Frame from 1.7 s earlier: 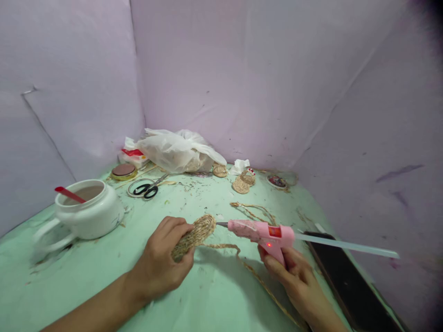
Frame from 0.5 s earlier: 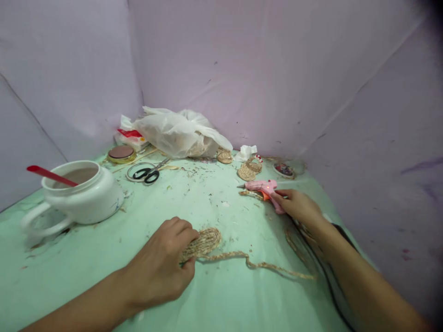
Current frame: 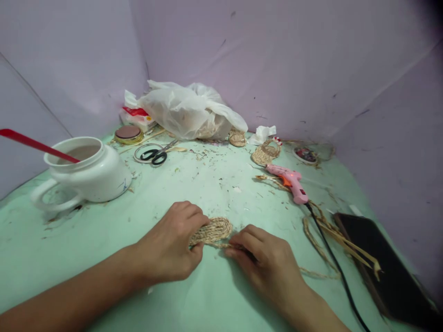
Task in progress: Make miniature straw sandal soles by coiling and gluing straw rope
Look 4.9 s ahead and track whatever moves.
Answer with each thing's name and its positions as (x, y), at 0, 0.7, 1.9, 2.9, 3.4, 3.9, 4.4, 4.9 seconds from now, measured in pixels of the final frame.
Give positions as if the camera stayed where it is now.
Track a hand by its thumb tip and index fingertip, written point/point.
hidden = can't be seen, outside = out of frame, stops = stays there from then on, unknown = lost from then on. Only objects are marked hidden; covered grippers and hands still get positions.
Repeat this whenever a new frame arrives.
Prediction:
braided straw rope: (227, 245) (230, 239) (236, 223) (236, 214) (227, 211) (229, 209) (233, 209) (264, 238)
left hand: (198, 241)/(211, 230) (198, 242)/(212, 234) (195, 236)/(219, 217) (200, 241)/(217, 211) (199, 243)/(220, 216) (197, 244)/(222, 216) (197, 245)/(217, 215) (195, 245)/(216, 217)
right hand: (228, 248)/(231, 252) (232, 239)/(237, 252) (243, 222)/(238, 227) (250, 233)/(236, 224) (226, 240)/(228, 210) (227, 237)/(231, 207) (237, 241)/(239, 212) (215, 247)/(203, 223)

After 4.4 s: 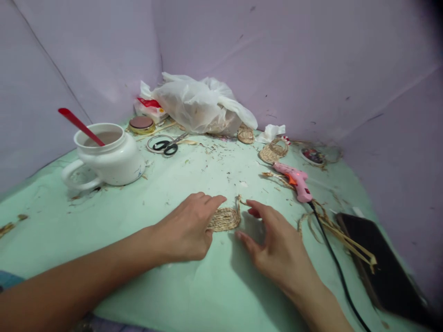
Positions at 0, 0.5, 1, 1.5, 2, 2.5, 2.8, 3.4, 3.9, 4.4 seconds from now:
coiled straw sandal sole: (221, 219) (218, 223) (213, 224) (212, 224) (209, 226) (205, 227) (203, 227) (208, 220) (219, 206) (219, 204)
braided straw rope: (240, 200) (269, 226) stops
left hand: (205, 230)/(225, 204) (203, 229)/(224, 206) (204, 229)/(221, 204) (207, 228)/(209, 223) (205, 229)/(204, 232) (205, 228)/(205, 231) (202, 206)/(205, 190) (173, 212)/(196, 191) (181, 191)/(201, 172) (182, 180)/(190, 177)
right hand: (242, 229)/(245, 203) (222, 233)/(213, 210) (222, 229)/(208, 227) (219, 231)/(207, 232) (217, 231)/(206, 230) (218, 231)/(208, 230) (223, 232)/(209, 219) (257, 215)/(256, 202) (228, 226)/(236, 197) (238, 224)/(246, 195)

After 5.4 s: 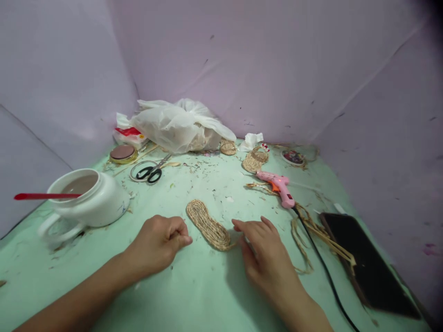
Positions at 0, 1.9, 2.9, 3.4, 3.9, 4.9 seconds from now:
pink hot glue gun: (278, 184) (278, 184) (278, 184) (278, 184) (276, 182) (283, 234)
coiled straw sandal sole: (208, 226) (208, 226) (208, 226) (217, 234) (219, 239) (213, 223)
braided straw rope: (237, 243) (234, 235) (263, 253) stops
left hand: (187, 237)/(181, 246) (185, 229)/(174, 236) (190, 217)/(190, 209) (200, 240)/(227, 226) (205, 246)/(226, 236) (200, 226)/(218, 216)
right hand: (250, 243)/(232, 225) (247, 237)/(237, 230) (269, 223)/(266, 217) (293, 212)/(290, 205) (279, 199)/(282, 199) (288, 258)/(279, 244)

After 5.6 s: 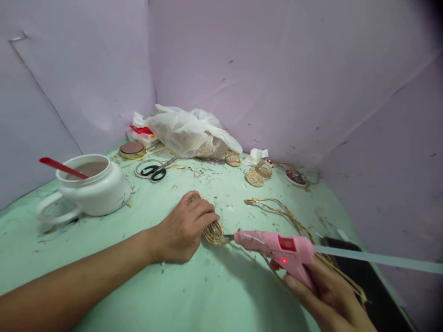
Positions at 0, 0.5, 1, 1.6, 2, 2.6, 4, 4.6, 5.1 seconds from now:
pink hot glue gun: (280, 248) (281, 246) (280, 248) (277, 250) (279, 249) (289, 235) (279, 202) stops
coiled straw sandal sole: (212, 230) (212, 231) (213, 231) (213, 231) (213, 231) (206, 222) (207, 225) stops
braided straw rope: (263, 259) (263, 259) (263, 259) (263, 259) (263, 259) (263, 259) (222, 257) (221, 249) (221, 243)
left hand: (198, 230)/(218, 221) (199, 230)/(219, 222) (199, 229)/(218, 222) (198, 229)/(219, 221) (200, 228)/(219, 221) (192, 216)/(209, 209) (205, 230)/(212, 216) stops
right hand: (283, 277)/(279, 254) (283, 269)/(278, 253) (282, 272)/(279, 262) (282, 280)/(281, 269) (282, 277)/(283, 275) (291, 257)/(283, 253) (220, 258)/(223, 260) (225, 247)/(224, 251) (226, 244)/(222, 247)

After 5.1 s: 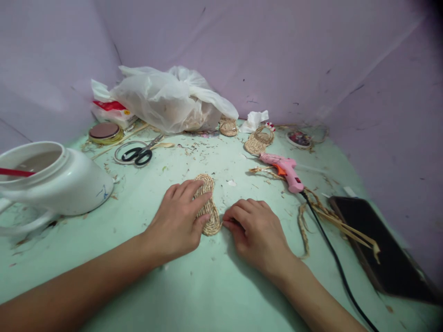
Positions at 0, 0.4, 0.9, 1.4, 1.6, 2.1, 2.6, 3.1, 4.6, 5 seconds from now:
coiled straw sandal sole: (207, 205) (207, 205) (207, 205) (206, 206) (207, 208) (207, 211) (206, 213) (196, 197) (195, 205) (196, 206)
braided straw rope: (224, 222) (223, 220) (222, 220) (221, 220) (284, 248) (277, 241) (280, 242) (230, 223) (253, 223) (252, 222)
left hand: (204, 212)/(212, 196) (204, 212)/(212, 196) (208, 214)/(213, 197) (210, 229)/(212, 200) (207, 238)/(217, 209) (197, 213)/(201, 205) (206, 216)/(199, 213) (194, 206)/(188, 191) (191, 208)/(190, 201) (190, 209)/(189, 201)
right hand: (230, 220)/(226, 224) (230, 218)/(225, 221) (229, 218)/(225, 219) (226, 219)/(223, 222) (217, 228)/(217, 233) (207, 231)/(210, 227) (206, 233)/(212, 230) (254, 213)/(244, 216) (321, 198)/(315, 203) (320, 198)/(313, 202)

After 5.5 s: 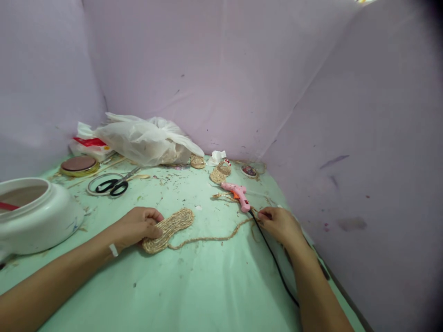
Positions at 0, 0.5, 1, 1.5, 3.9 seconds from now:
pink hot glue gun: (238, 193) (238, 193) (238, 193) (238, 193) (217, 232)
coiled straw sandal sole: (168, 231) (168, 230) (168, 231) (167, 231) (176, 216)
left hand: (164, 232)/(163, 227) (163, 232)/(163, 226) (166, 231)/(163, 227) (163, 230)/(162, 225) (172, 224)/(166, 217)
right hand: (261, 216)/(259, 221) (260, 215)/(258, 221) (258, 214)/(257, 220) (238, 197)/(240, 197) (216, 248)/(215, 246)

